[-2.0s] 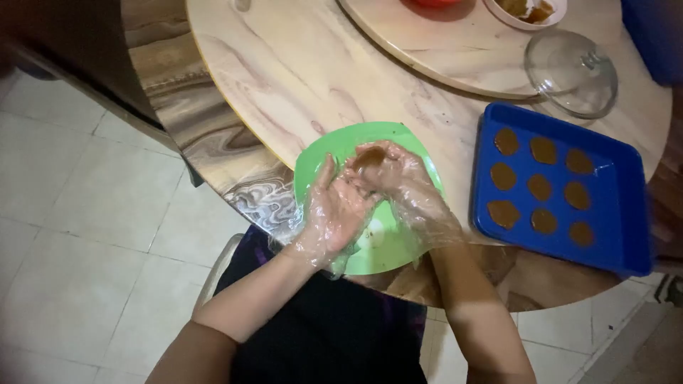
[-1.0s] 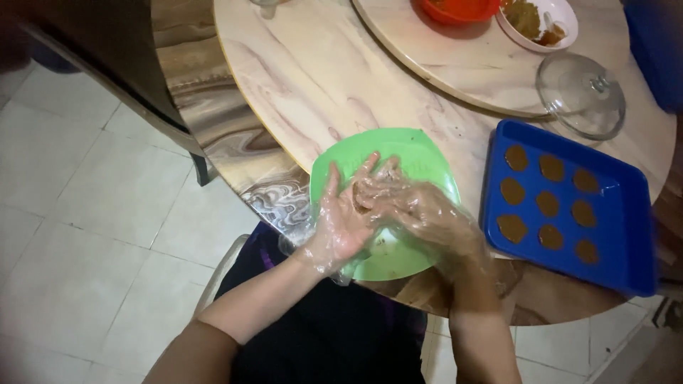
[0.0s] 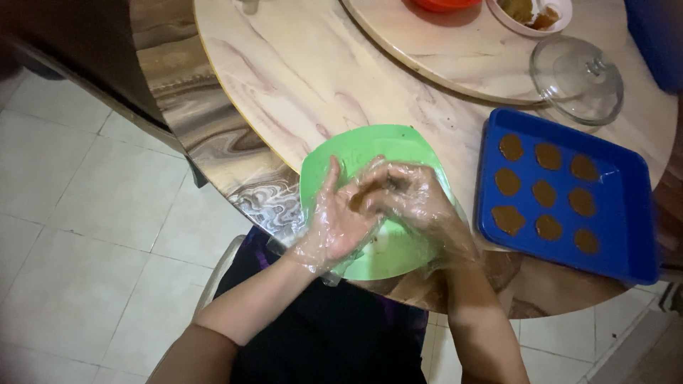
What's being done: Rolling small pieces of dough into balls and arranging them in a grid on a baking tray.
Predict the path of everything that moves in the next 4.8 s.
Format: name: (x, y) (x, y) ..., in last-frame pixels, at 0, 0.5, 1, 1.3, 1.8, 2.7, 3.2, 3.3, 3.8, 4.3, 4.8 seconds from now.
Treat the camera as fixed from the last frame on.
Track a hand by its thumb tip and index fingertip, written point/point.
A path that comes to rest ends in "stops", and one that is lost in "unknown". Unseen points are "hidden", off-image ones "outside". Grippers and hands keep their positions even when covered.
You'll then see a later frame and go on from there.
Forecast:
small brown dough piece: (363, 198) (365, 199) (363, 192) (366, 189) (368, 191) (371, 190) (374, 193) (374, 193) (363, 200) (374, 207) (375, 201)
left hand: (326, 159)/(385, 165) (332, 161)/(382, 163) (331, 161)/(377, 163) (331, 160)/(369, 170) (331, 158)/(378, 160) (331, 157)/(379, 160) (332, 162)/(379, 163) (332, 161)/(380, 162) (332, 164)/(372, 167) (339, 161)/(392, 165) (341, 160)/(391, 167)
right hand: (356, 201)/(356, 189) (353, 211)/(352, 198) (362, 189)/(358, 167) (360, 201)/(355, 173) (371, 174)/(365, 171) (369, 171)/(366, 170) (365, 175)/(369, 166) (363, 177)/(367, 171) (366, 184)/(361, 172) (356, 204)/(359, 193) (370, 178)/(369, 177)

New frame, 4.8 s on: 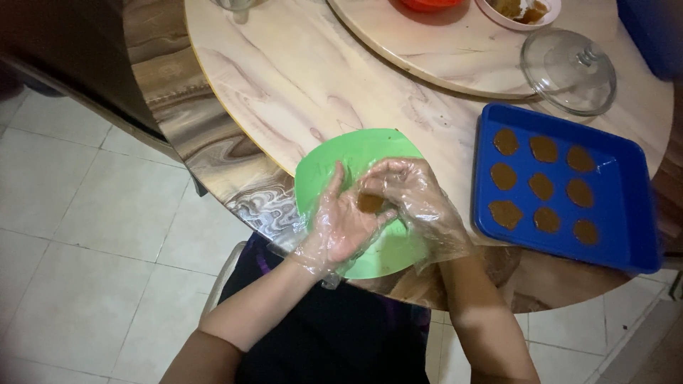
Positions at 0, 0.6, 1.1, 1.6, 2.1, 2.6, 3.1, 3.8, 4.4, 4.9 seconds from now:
small brown dough piece: (370, 201) (365, 185) (371, 190) (368, 179) (371, 197) (359, 221) (358, 226) (370, 223) (362, 203) (365, 205)
left hand: (335, 162)/(385, 166) (336, 165)/(370, 173) (332, 163)/(372, 169) (332, 165)/(373, 167) (335, 162)/(379, 166) (334, 161)/(353, 184) (328, 159)/(364, 185) (335, 159)/(387, 164) (331, 167)/(377, 171) (330, 165)/(375, 173)
right hand: (364, 177)/(363, 177) (349, 200)/(347, 177) (369, 164)/(364, 167) (360, 191)/(357, 168) (356, 176)/(357, 172) (351, 213)/(347, 194) (351, 223)/(344, 198) (352, 237)/(352, 229) (353, 197)/(352, 192) (354, 198)/(353, 191)

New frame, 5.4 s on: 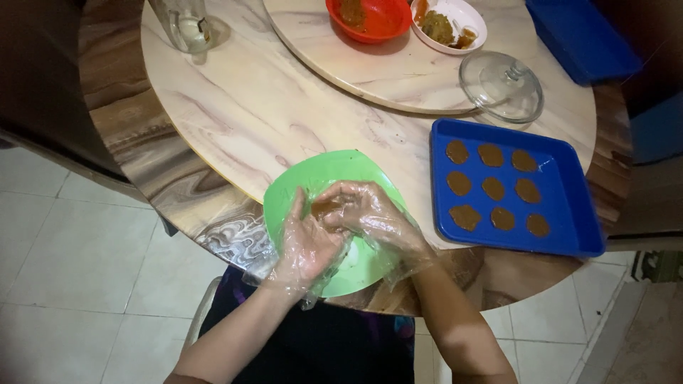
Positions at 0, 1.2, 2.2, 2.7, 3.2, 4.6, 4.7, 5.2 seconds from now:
small brown dough piece: (326, 212) (328, 205) (338, 221) (327, 234) (331, 238) (326, 210) stops
right hand: (320, 222)/(311, 201) (317, 223)/(310, 197) (319, 202)/(319, 204) (326, 213)/(319, 200) (322, 256)/(307, 220) (328, 197)/(321, 192) (317, 205)/(314, 196) (319, 211)/(315, 203)

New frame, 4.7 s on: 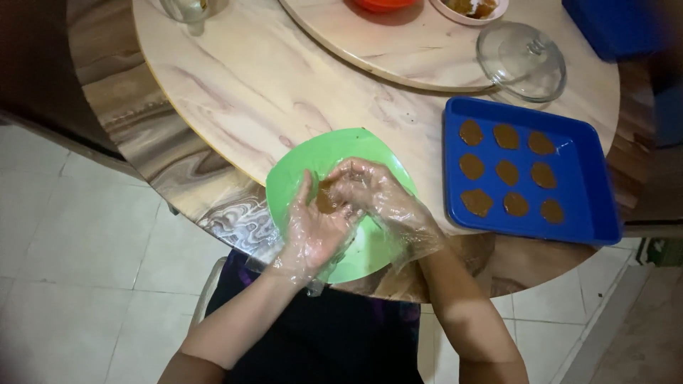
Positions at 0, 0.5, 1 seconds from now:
small brown dough piece: (329, 196) (333, 199) (342, 184)

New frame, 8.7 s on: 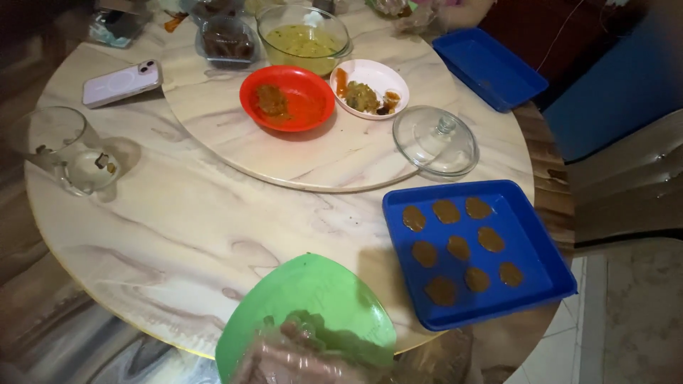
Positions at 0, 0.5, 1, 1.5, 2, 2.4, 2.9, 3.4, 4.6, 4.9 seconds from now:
small brown dough piece: hidden hidden outside (302, 378) outside (290, 383) outside hidden outside outside

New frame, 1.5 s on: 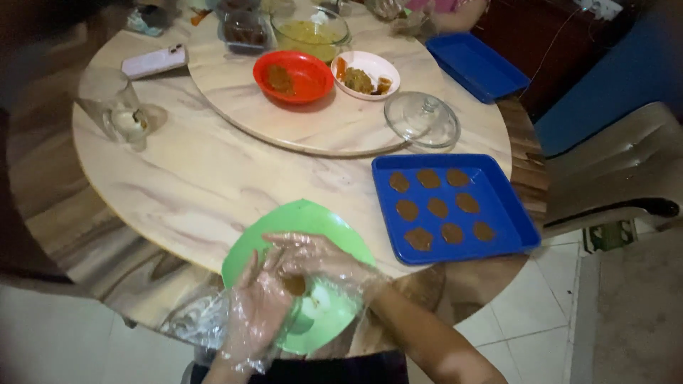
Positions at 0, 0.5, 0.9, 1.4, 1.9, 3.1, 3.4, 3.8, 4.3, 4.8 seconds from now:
small brown dough piece: (293, 283) (280, 290) (284, 284) (291, 263) hidden (282, 307) (285, 312) (267, 282) (269, 283) (272, 285)
left hand: (253, 249)/(281, 239) (261, 256)/(286, 242) (257, 253)/(282, 246) (256, 254)/(280, 239) (253, 255)/(285, 239) (236, 257)/(279, 239) (238, 255)/(280, 236) (245, 258)/(271, 244) (246, 256)/(277, 247) (244, 254)/(276, 252)
right hand: (282, 268)/(266, 235) (275, 295)/(256, 259) (275, 277)/(262, 226) (289, 262)/(282, 207) (299, 284)/(286, 283) (270, 306)/(273, 305) (275, 302)/(268, 294) (251, 280)/(249, 277) (256, 278)/(255, 273) (255, 276)/(256, 278)

